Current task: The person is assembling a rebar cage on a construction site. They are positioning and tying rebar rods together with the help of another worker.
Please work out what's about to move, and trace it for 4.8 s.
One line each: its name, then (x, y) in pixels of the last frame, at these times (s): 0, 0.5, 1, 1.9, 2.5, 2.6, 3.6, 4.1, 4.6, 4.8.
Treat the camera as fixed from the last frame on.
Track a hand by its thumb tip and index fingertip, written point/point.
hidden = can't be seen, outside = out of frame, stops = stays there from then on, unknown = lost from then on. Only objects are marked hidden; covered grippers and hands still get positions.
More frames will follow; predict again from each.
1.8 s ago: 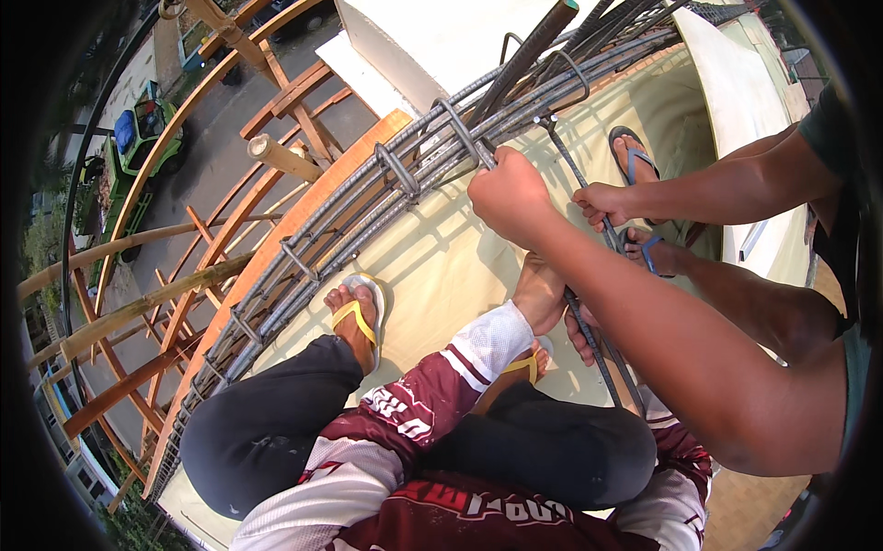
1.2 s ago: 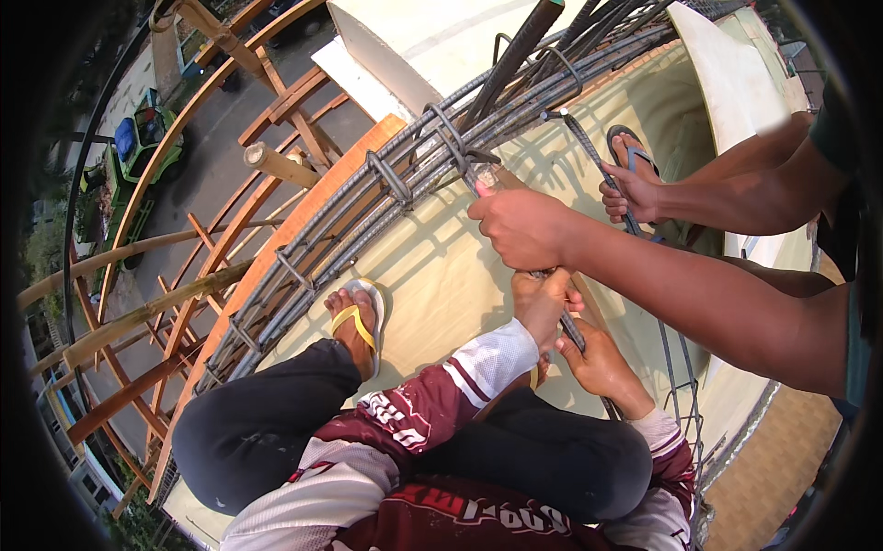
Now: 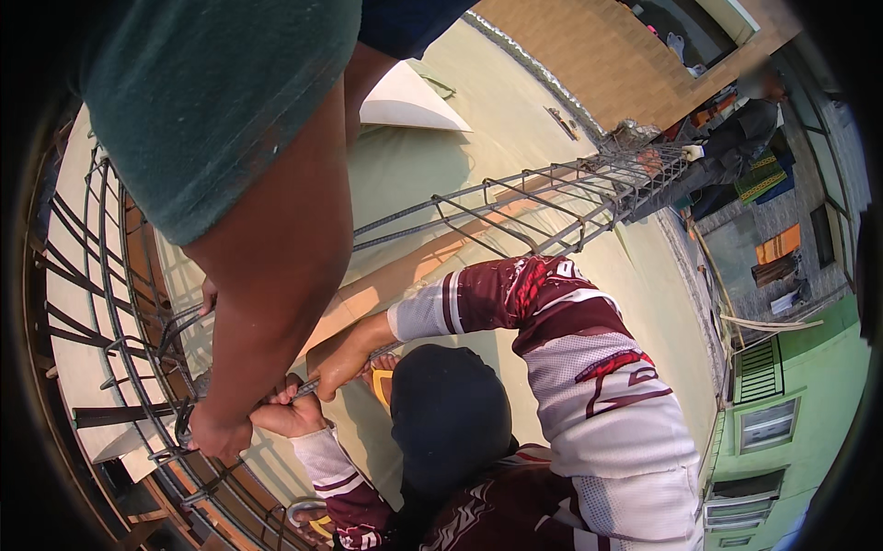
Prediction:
long rebar cage with hooked rod ends: (414, 282) (325, 374) (329, 376) (330, 379) (319, 378) (319, 378) (305, 380) (309, 377) (313, 391) (325, 391)
left hand: (242, 385)/(255, 390) (268, 369)/(283, 383) (269, 371)/(282, 387) (268, 371)/(280, 386) (243, 373)/(270, 387) (244, 373)/(270, 389) (319, 418)/(325, 434) (189, 446)/(163, 443) (273, 465)/(236, 443) (310, 416)/(291, 397)
right hand: (328, 399)/(342, 383) (338, 382)/(350, 373) (341, 383)/(351, 378) (341, 387)/(352, 378) (327, 387)/(341, 378) (328, 387)/(341, 377) (324, 392)/(337, 378) (329, 386)/(342, 373) (333, 402)/(348, 389) (338, 400)/(351, 389)

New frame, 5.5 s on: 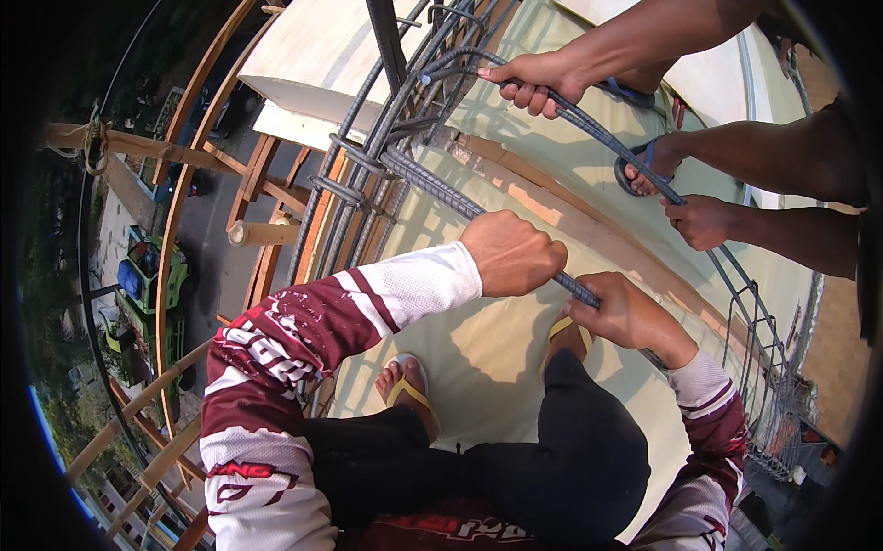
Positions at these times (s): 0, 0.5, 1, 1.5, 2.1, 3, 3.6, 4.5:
long rebar cage with hooked rod ends: (574, 287) (597, 301) (595, 289) (585, 287) (588, 290) (597, 286) stops
left hand: (537, 266)/(526, 258) (542, 263)/(530, 256) (546, 266)/(542, 262) (537, 272)/(534, 265) (548, 268)/(543, 260) (555, 265)/(553, 263) (554, 267)/(552, 260) (541, 259)/(534, 257)
right hand: (573, 307)/(591, 316) (533, 177)/(512, 142) (488, 178)/(475, 165) (446, 173)/(437, 218) (429, 195)/(457, 216) (454, 173)/(442, 143) (508, 211)/(501, 190) (570, 191)/(576, 187)

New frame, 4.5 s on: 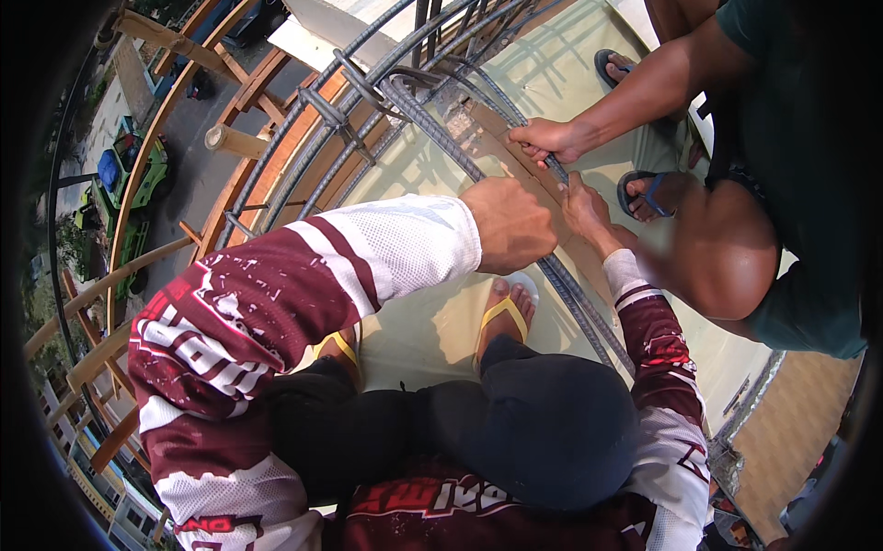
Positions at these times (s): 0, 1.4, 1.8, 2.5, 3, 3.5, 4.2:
long rebar cage with hooked rod ends: (566, 287) (562, 304) (561, 283) (544, 267) (536, 273) (550, 286) (556, 284)
left hand: (513, 240)/(506, 236) (517, 288)/(518, 276) (514, 257)/(515, 251) (504, 251)/(503, 237) (501, 253)/(499, 241) (500, 249)/(496, 239) (517, 238)/(508, 228)
right hand: (563, 186)/(570, 185) (567, 216)/(571, 210) (569, 213)/(573, 207) (556, 194)/(556, 192) (554, 201)/(557, 195) (534, 233)/(535, 213) (547, 303)/(539, 307)

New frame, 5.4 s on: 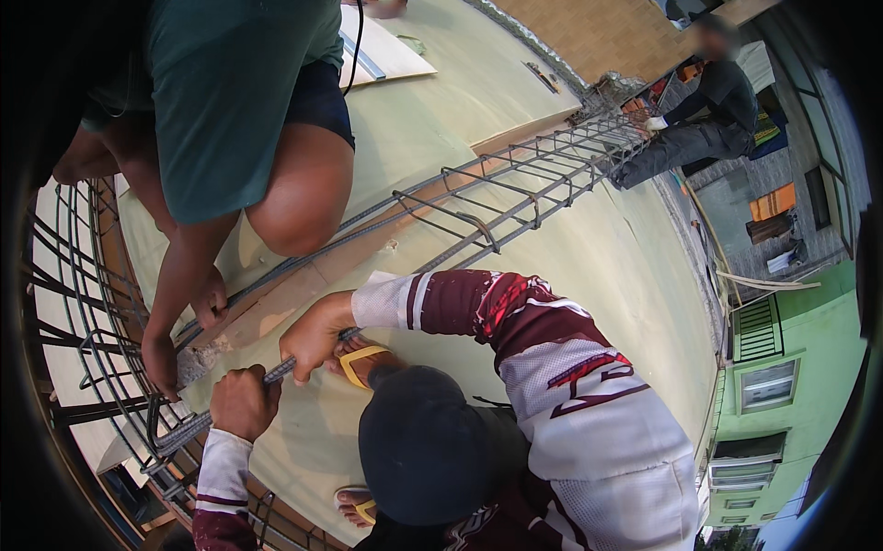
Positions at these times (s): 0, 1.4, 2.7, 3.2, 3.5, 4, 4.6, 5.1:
long rebar cage with hooked rod ends: (441, 255) (449, 270) (394, 321) (395, 321) (389, 321) (450, 310) (411, 328) (355, 346)
left hand: (276, 388)/(258, 388) (262, 377)/(250, 380) (276, 390)/(263, 393) (272, 392)/(263, 398) (270, 391)/(259, 397) (257, 397)/(252, 402) (256, 392)/(247, 395) (260, 387)/(248, 393)
right hand: (305, 387)/(318, 370) (591, 218)/(597, 237) (614, 196)/(610, 201) (624, 193)/(620, 199) (623, 191)/(618, 198) (618, 204)/(617, 210) (717, 219)/(708, 253) (723, 161)/(706, 159)

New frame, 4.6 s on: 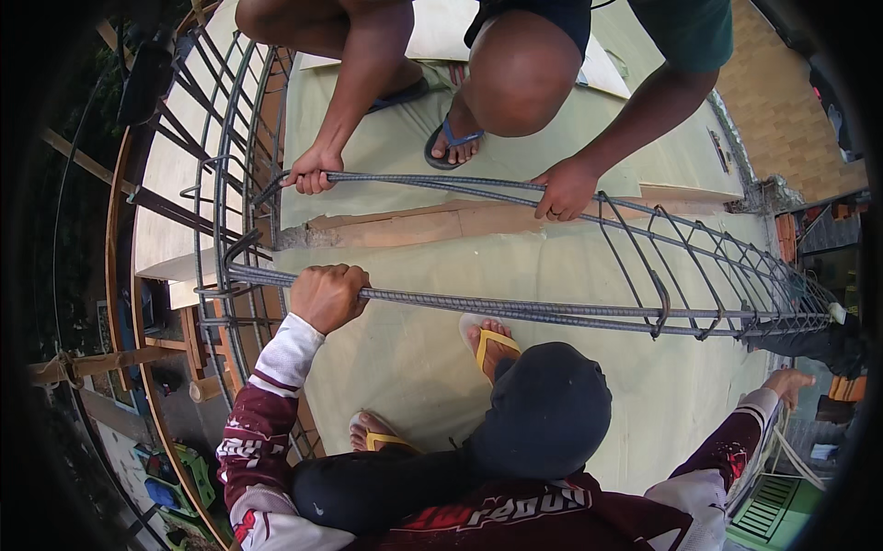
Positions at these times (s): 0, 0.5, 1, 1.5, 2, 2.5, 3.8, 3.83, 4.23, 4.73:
long rebar cage with hooked rod ends: (538, 310) (486, 297) (474, 302) (464, 293) (422, 288) (432, 285) (420, 275) (423, 276) (412, 276) (405, 260)
left hand: (362, 288)/(351, 286) (369, 286)/(355, 285) (365, 288)/(353, 288) (371, 284)/(360, 284) (371, 280)/(356, 285) (372, 280)/(358, 285) (321, 288)/(333, 306) (307, 276)/(323, 291) (291, 260)/(304, 284) (277, 232)/(286, 239)
right hand: (811, 363)/(787, 393) (839, 310)/(827, 302) unknown

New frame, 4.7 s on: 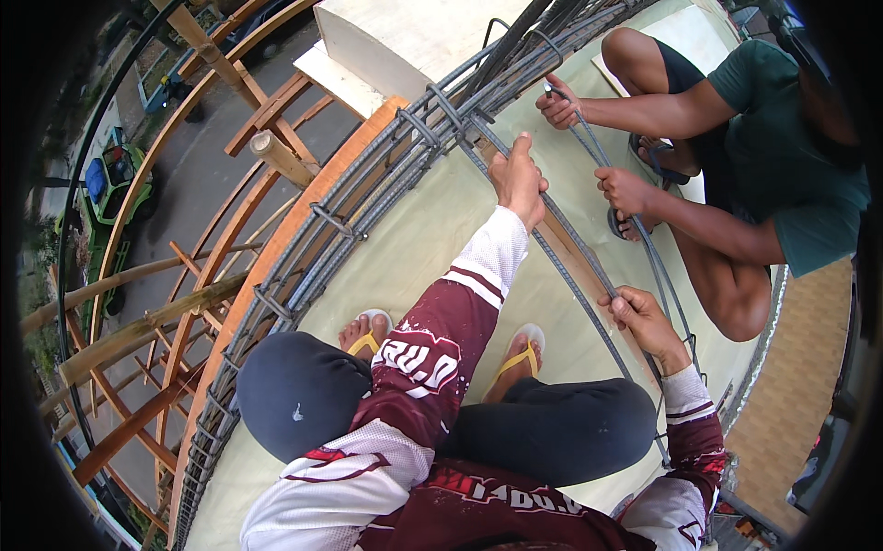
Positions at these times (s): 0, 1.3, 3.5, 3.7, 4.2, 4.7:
long rebar cage with hooked rod ends: (590, 269) (640, 398) (561, 259) (554, 251) (552, 225) (549, 223)
left hand: (528, 138)/(523, 150) (472, 115)/(474, 126) (521, 196)/(504, 192) (520, 186)/(498, 180) (524, 173)/(505, 167) (522, 136)/(515, 157)
right hand: (614, 296)/(603, 306) (595, 280)/(586, 298) (538, 218)/(540, 258) (536, 212)/(534, 250) (537, 237)/(541, 256) (532, 243)/(546, 255)

